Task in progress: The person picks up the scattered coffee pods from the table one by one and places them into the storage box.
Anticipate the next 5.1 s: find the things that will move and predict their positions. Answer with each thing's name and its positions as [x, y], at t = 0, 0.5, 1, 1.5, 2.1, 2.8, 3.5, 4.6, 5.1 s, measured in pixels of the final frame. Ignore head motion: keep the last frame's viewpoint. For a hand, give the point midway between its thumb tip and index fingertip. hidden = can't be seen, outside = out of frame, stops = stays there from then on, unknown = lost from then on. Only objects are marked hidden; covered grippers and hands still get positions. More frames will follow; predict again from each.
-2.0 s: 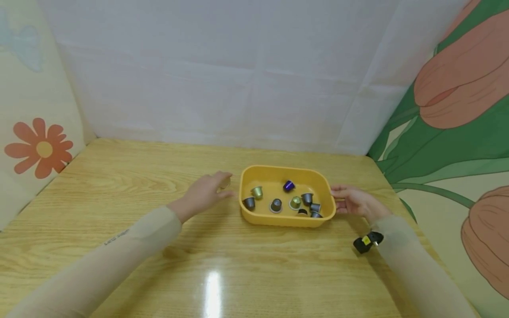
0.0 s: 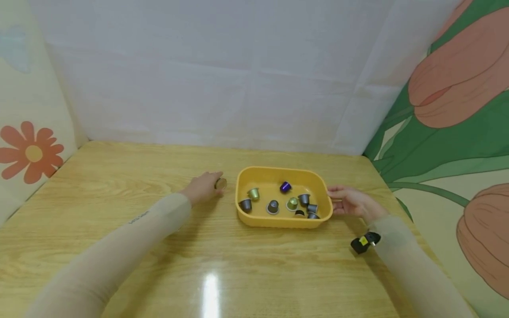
olive-gold coffee pod: [220, 183] [220, 183] [219, 182] [218, 182] [219, 178] [230, 175] [239, 177] [256, 182] [260, 181]
left hand: [214, 182] [215, 183] [214, 185] [214, 185] [216, 181] [229, 178] [239, 182] [252, 186] [258, 185]

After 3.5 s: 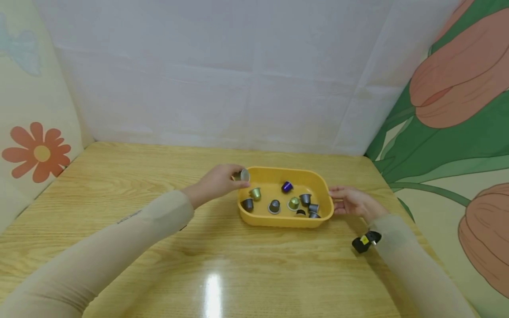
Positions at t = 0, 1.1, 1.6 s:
olive-gold coffee pod: [241, 176] [258, 181] [262, 180]
left hand: [241, 181] [254, 185] [260, 185]

